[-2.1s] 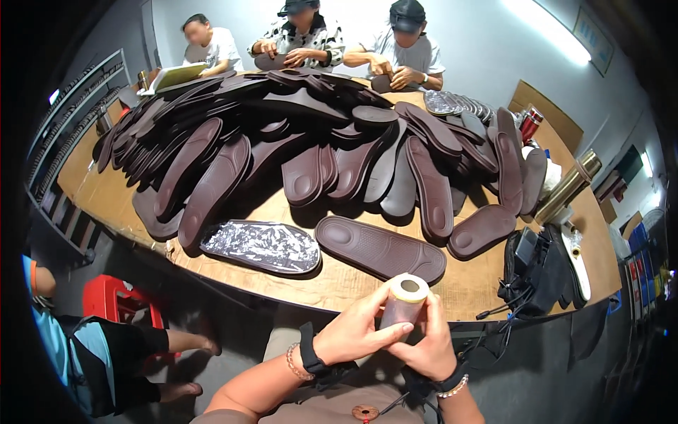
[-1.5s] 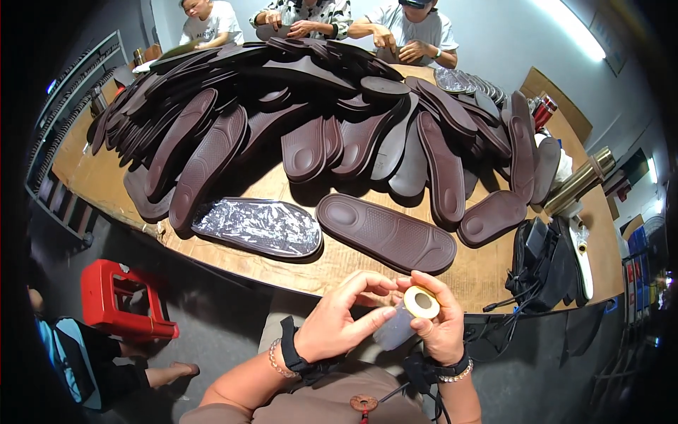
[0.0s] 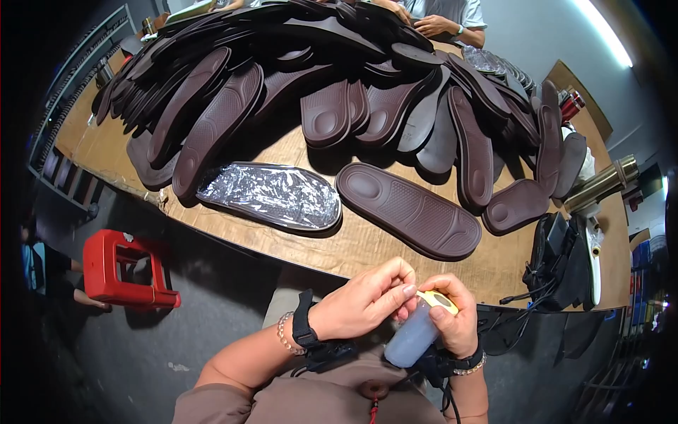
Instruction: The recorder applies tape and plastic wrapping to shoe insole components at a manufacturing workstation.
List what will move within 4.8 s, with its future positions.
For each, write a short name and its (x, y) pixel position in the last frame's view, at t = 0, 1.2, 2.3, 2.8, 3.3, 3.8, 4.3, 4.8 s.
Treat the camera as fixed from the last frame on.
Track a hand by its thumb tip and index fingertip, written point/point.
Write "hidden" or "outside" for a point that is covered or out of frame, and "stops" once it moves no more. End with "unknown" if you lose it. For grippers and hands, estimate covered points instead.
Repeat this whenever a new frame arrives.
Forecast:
yellow tape roll with plastic film roll: (420, 329) (422, 332) (421, 319) (435, 316) (445, 318) (467, 332) (446, 327) (451, 322)
brown insole stack: (409, 211) (409, 211) (409, 211) (409, 211) (407, 213) (418, 256) stops
left hand: (413, 287)/(410, 292) (410, 294)/(408, 274) (413, 278)/(404, 273) (410, 257)/(402, 253) (410, 238)/(416, 187) (427, 274)/(440, 252) (412, 282)/(435, 254) (428, 277)/(422, 266)
right hand: (424, 309)/(422, 286) (423, 310)/(418, 294) (418, 303)/(421, 284) (437, 288)/(438, 279) (451, 292)/(451, 280) (473, 313)/(476, 294) (443, 306)/(445, 288) (454, 312)/(453, 285)

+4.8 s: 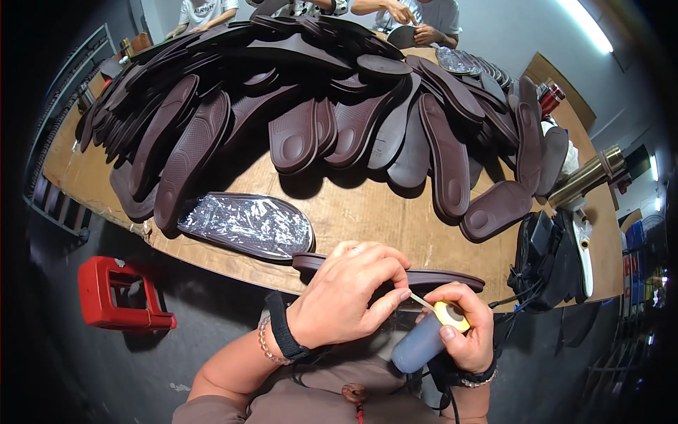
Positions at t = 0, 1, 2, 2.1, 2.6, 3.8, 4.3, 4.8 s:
yellow tape roll with plastic film roll: (429, 337) (446, 330) (459, 320) (460, 317) (459, 322) stops
left hand: (402, 296)/(394, 286) (404, 287)/(394, 284) (403, 286)/(390, 286) (402, 285)/(389, 284) (400, 292)/(388, 293) (401, 293)/(391, 292) (398, 294)/(388, 290) (387, 306)/(410, 285)
right hand: (431, 328)/(429, 300) (423, 342)/(444, 288) (437, 324)/(449, 289) (440, 322)/(449, 290) (437, 326)/(448, 298) (437, 322)/(449, 296) stops

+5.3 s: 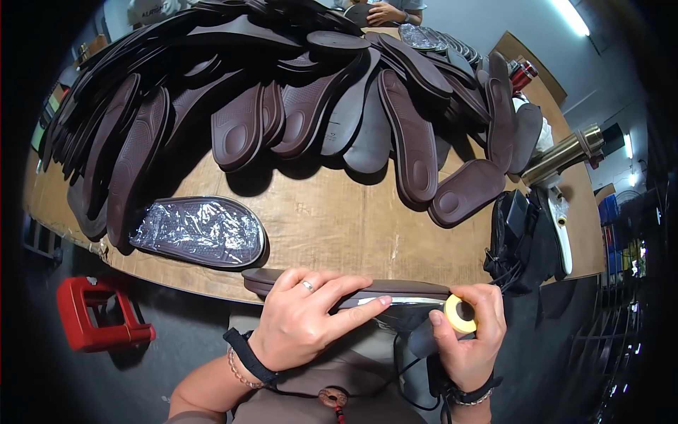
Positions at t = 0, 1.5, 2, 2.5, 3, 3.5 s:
left hand: (354, 320)/(388, 301) (374, 321)/(425, 297) (371, 323)/(422, 298) (377, 327)/(421, 303) (374, 330)/(421, 304) (369, 314)/(414, 296)
right hand: (427, 316)/(456, 290) (439, 299)/(452, 284) (443, 315)/(468, 289) (448, 308)/(462, 298) (446, 305)/(458, 299) (448, 295)/(450, 274)

